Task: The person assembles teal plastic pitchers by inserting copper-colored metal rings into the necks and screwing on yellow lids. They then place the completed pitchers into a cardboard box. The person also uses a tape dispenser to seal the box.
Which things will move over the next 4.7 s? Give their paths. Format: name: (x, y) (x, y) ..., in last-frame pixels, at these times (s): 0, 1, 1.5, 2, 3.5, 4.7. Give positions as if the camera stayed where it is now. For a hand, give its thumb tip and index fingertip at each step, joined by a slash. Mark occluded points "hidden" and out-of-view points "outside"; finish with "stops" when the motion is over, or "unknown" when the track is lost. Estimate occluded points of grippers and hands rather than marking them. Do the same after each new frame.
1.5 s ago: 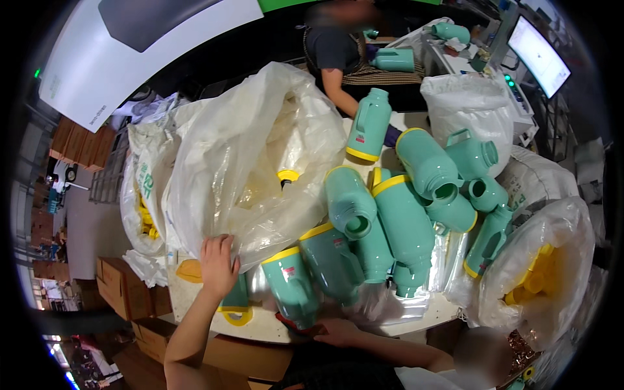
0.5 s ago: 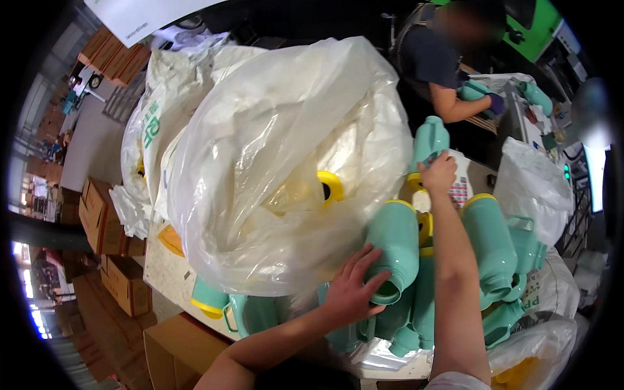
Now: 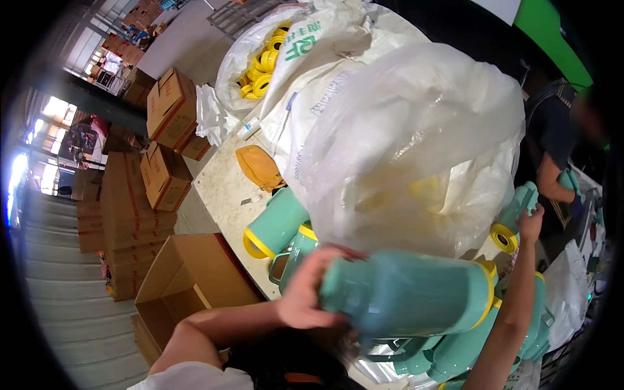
teal pitcher with yellow base: (519, 207) (526, 222) (560, 232) (286, 240) (278, 251) (278, 251)
teal pitcher with yellow base: (409, 292) (229, 198) (229, 198) (215, 180) (208, 171) (208, 171)
white woven sack with clear plastic liner: (400, 151) (400, 151) (400, 151) (400, 151) (393, 161) (365, 173)
left hand: (343, 317)/(345, 255) (222, 238)/(225, 240) (235, 235)/(246, 236) (212, 196)/(196, 199) (300, 78)/(295, 79) (278, 134)/(238, 76)
right hand: (526, 210)/(534, 203) (530, 224)/(548, 229) (569, 251)/(574, 249) (261, 259)/(265, 253) (395, 289)/(405, 278) (421, 292)/(461, 257)

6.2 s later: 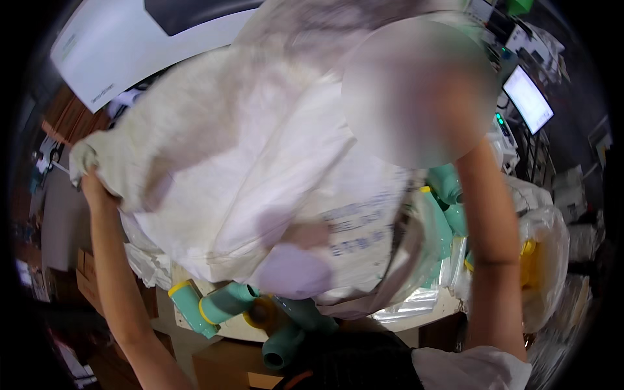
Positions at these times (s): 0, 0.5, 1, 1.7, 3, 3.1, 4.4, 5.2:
teal pitcher with yellow base: hidden hidden (375, 265) (375, 265) (375, 265) (375, 265) (364, 266) (350, 278)
white woven sack with clear plastic liner: (283, 166) (290, 200) (256, 184) (253, 195) (260, 175) (264, 175) (273, 206) (273, 206)
bunch of yellow plastic lids: hidden hidden hidden (300, 196) (337, 195) stops
left hand: (101, 158)/(104, 150) (245, 246)/(240, 228) (225, 216)/(219, 204) (209, 219)/(205, 213) (271, 224)/(268, 225) (270, 224)/(266, 225) (315, 278)/(312, 258) (273, 352)/(260, 350)
right hand: (455, 49)/(453, 32) (239, 233)/(242, 171) (300, 218)/(308, 194) (216, 238)/(222, 194) (272, 183)/(285, 159) (277, 193)/(290, 168) (389, 282)/(395, 277) (377, 295)/(381, 288)

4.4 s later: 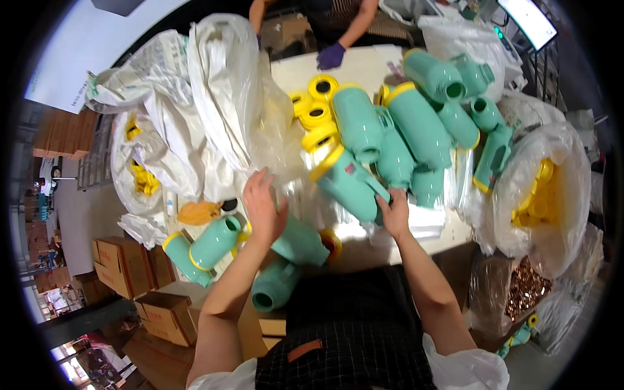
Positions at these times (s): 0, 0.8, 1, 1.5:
teal pitcher with yellow base: (275, 283) (271, 284) (264, 283) (253, 255)
teal pitcher with yellow base: (349, 183) (335, 199) (337, 187) (347, 195)
red tape dispenser: (331, 246) (331, 246) (331, 246) (316, 249)
left hand: (284, 200)/(274, 176) (257, 294)/(244, 292) (239, 299)/(231, 300) (221, 290)/(224, 287)
right hand: (381, 200)/(387, 195) (368, 217)/(372, 209) (341, 248)/(355, 228) (326, 253)/(334, 237)

